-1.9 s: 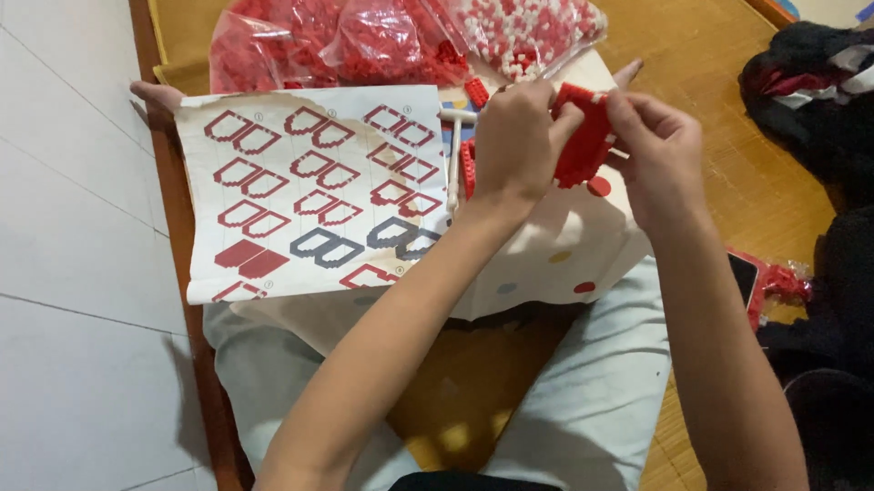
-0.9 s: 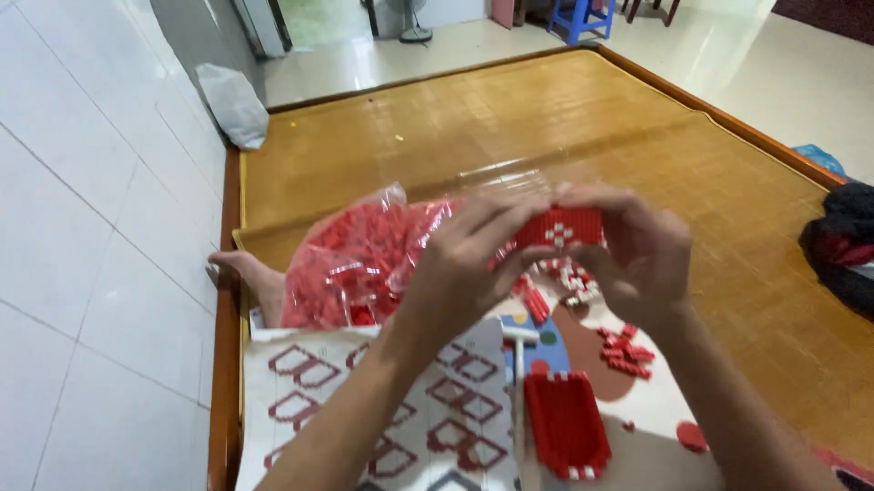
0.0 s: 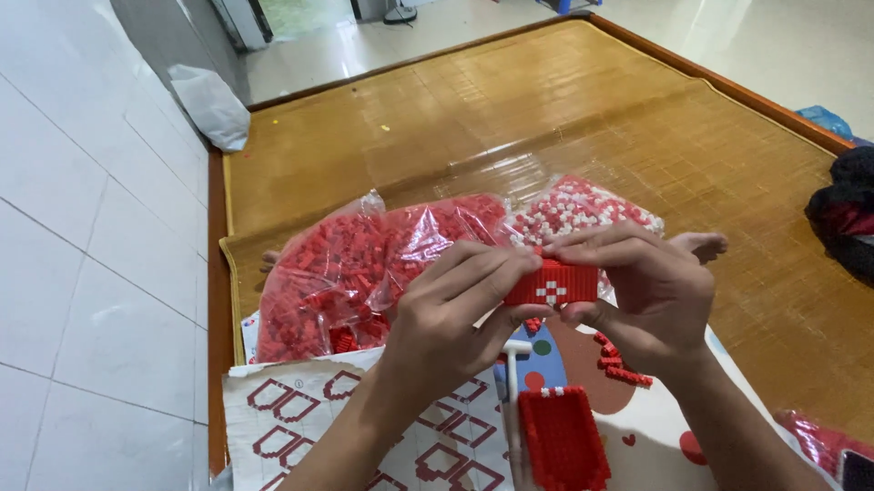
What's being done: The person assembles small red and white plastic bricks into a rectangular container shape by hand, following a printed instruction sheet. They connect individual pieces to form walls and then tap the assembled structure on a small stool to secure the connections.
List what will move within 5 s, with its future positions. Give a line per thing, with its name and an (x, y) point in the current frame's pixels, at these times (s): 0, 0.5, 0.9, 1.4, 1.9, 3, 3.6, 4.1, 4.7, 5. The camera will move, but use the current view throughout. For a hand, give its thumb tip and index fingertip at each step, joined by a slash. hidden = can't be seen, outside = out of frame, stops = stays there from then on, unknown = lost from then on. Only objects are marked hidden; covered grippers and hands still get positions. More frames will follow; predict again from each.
red and white brick container: (552, 281) (548, 271) (540, 274) (527, 276) (526, 273) (528, 244) (532, 255) (524, 249) (521, 259) (524, 259)
left hand: (546, 304)/(537, 260) (528, 294)/(518, 246) (520, 278)/(507, 237) (515, 269)/(512, 237) (517, 260)/(510, 232) (515, 259)/(511, 238) (520, 269)/(517, 242) (521, 271)/(518, 253) (514, 272)/(493, 245) (513, 271)/(484, 245)
right hand: (560, 320)/(568, 259) (573, 292)/(573, 244) (564, 294)/(564, 252) (552, 269)/(548, 244) (545, 274)/(536, 254) (550, 266)/(537, 247) (526, 288)/(516, 257) (534, 273)/(519, 270) (534, 273)/(529, 291) (525, 280)/(528, 303)

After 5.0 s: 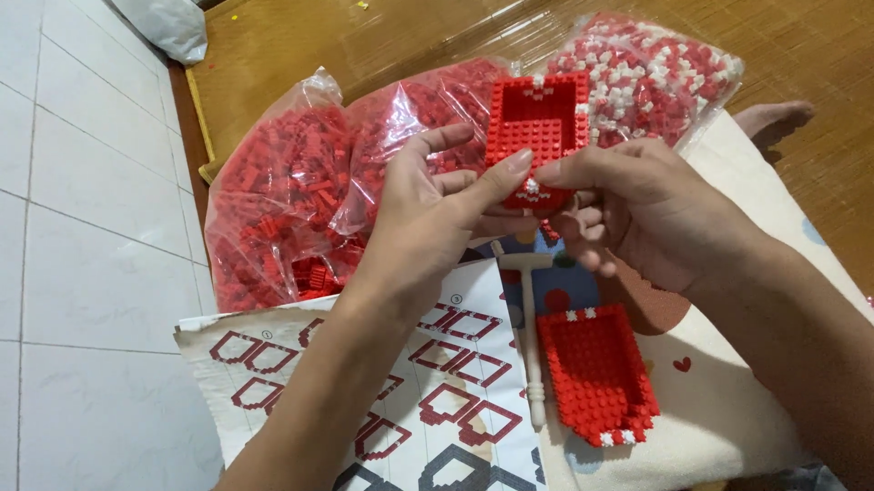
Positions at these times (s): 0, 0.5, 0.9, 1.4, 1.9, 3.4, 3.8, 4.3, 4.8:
red and white brick container: (538, 142) (549, 95) (570, 135) (560, 161) (561, 166) (557, 149) (577, 144) (552, 133) (537, 108)
small white plastic hammer: (530, 325) (530, 325) (530, 325) (530, 325) (530, 325) (530, 325) (530, 325) (530, 325) (516, 288)
left hand: (520, 162)/(479, 129) (506, 145)/(499, 119) (513, 155)/(521, 136) (497, 149)/(529, 154) (555, 173)/(549, 121) (530, 178)/(530, 124) (541, 172)/(526, 83) (513, 149)/(516, 106) (506, 142)/(467, 122)
right hand: (541, 175)/(547, 207) (603, 167)/(595, 148) (568, 197)/(611, 77) (568, 196)/(605, 113) (549, 187)/(584, 127) (583, 176)/(622, 92) (566, 207)/(623, 113) (556, 176)/(617, 100) (518, 275)/(548, 311)

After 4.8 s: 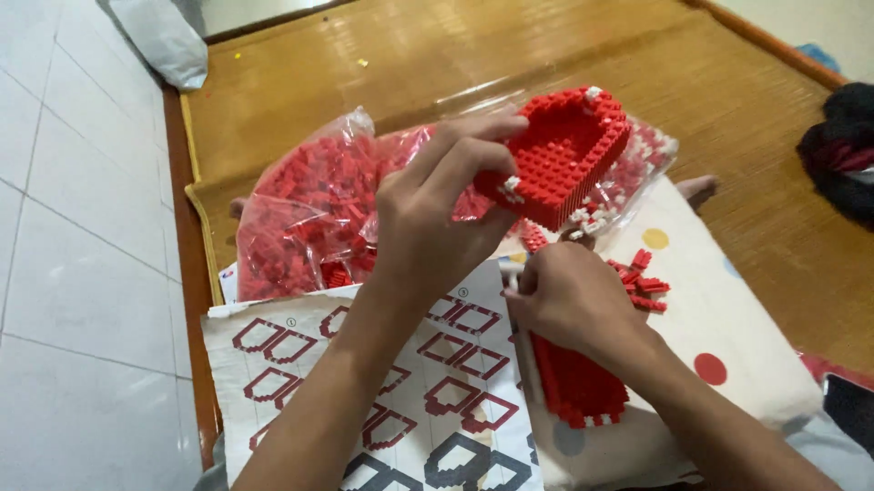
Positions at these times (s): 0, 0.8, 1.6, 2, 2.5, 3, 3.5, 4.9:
red and white brick container: (554, 155) (770, 375) (666, 342) stops
small white plastic hammer: (515, 300) (823, 328) (821, 466) (810, 418) (814, 417) outside outside outside
left hand: (526, 179)/(510, 159) (721, 341)/(713, 367) (674, 400)/(651, 308) (667, 393)/(652, 304) (685, 391)/(641, 316) (671, 389)/(643, 321) (676, 389)/(638, 306) (656, 382)/(620, 341)
right hand: (514, 292)/(539, 321) (784, 312)/(777, 304) (823, 470)/(801, 438) (821, 431)/(776, 463) outside/(857, 478) outside outside outside

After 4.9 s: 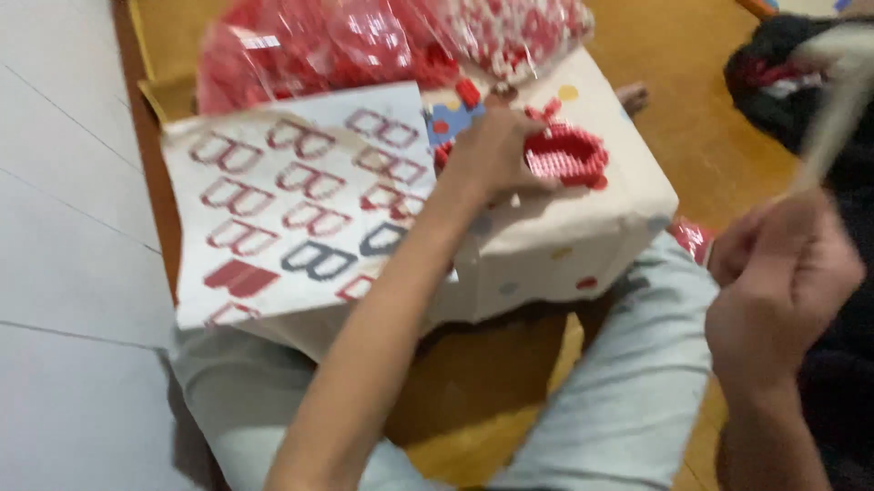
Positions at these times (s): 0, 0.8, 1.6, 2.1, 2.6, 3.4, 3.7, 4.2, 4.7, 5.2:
red and white brick container: (563, 155) (562, 154) (563, 152) (565, 161) (560, 157) (559, 157) (561, 153) (564, 153) (577, 150) (579, 142)
small white plastic hammer: (826, 136) (743, 137) (777, 149) (708, 154) (681, 168) (642, 189) (715, 174) (688, 192) (719, 165) (703, 208)
left hand: (557, 189)/(532, 156) (558, 188)/(534, 144) (557, 191)/(542, 126) (555, 187)/(521, 161) (558, 187)/(532, 153) (560, 190)/(537, 138) (556, 184)/(525, 149) (561, 187)/(549, 116) (634, 169)/(547, 66) (557, 170)/(625, 84)
right hand: (719, 214)/(694, 257) (682, 218)/(665, 244) (702, 237)/(679, 250) (662, 221)/(641, 239) (618, 238)/(621, 298) (622, 250)/(619, 289) (655, 240)/(614, 269) (691, 223)/(666, 294) (719, 196)/(679, 245) (713, 231)/(665, 265)

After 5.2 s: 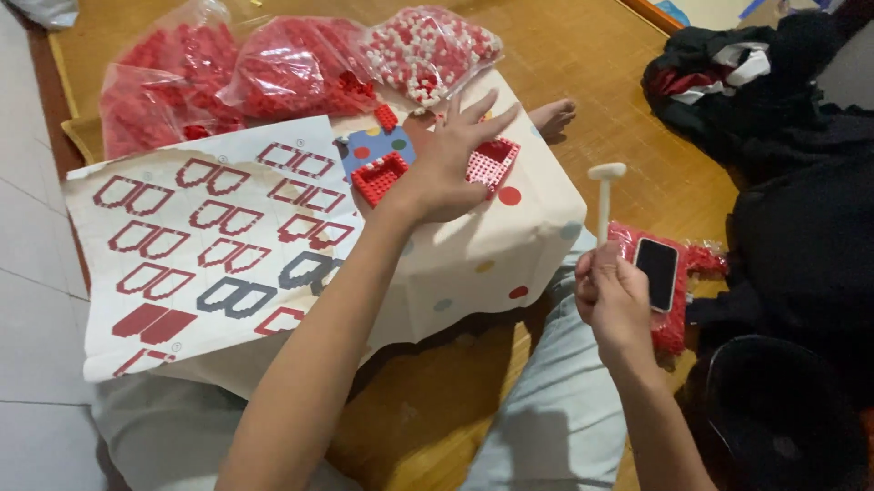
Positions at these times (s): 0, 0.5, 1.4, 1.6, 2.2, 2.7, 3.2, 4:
small white plastic hammer: (604, 218) (589, 226) (528, 217) (649, 172) (621, 187) (648, 184) (701, 174) (718, 189)
left hand: (472, 192)/(521, 110) (483, 216)/(479, 145) (495, 205)/(492, 139) (495, 209)/(490, 142) (500, 212)/(488, 149) (493, 214)/(488, 150) (496, 211)/(490, 143) (496, 214)/(495, 145)
right hand: (613, 239)/(578, 273) (592, 247)/(562, 273) (553, 243)/(527, 279) (603, 243)/(583, 276) (628, 263)/(609, 300) (629, 238)/(611, 293) (631, 267)/(605, 284) (684, 227)/(656, 265)

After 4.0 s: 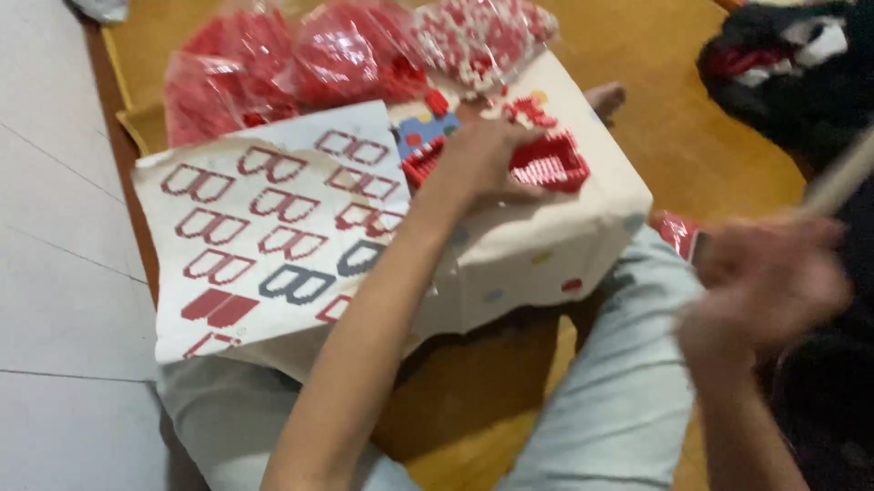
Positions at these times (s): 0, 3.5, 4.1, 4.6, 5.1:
red and white brick container: (545, 164) (551, 165) (557, 194) (557, 194) hidden
small white plastic hammer: (840, 180) (588, 162) hidden hidden hidden
left hand: (555, 208)/(556, 136) (549, 201)/(547, 144) (395, 86)/(386, 35) (280, 241)/(265, 198) (279, 244)/(260, 222)
right hand: (790, 223)/(747, 264) (596, 71)/(588, 63) (540, 119)/(537, 110) unknown

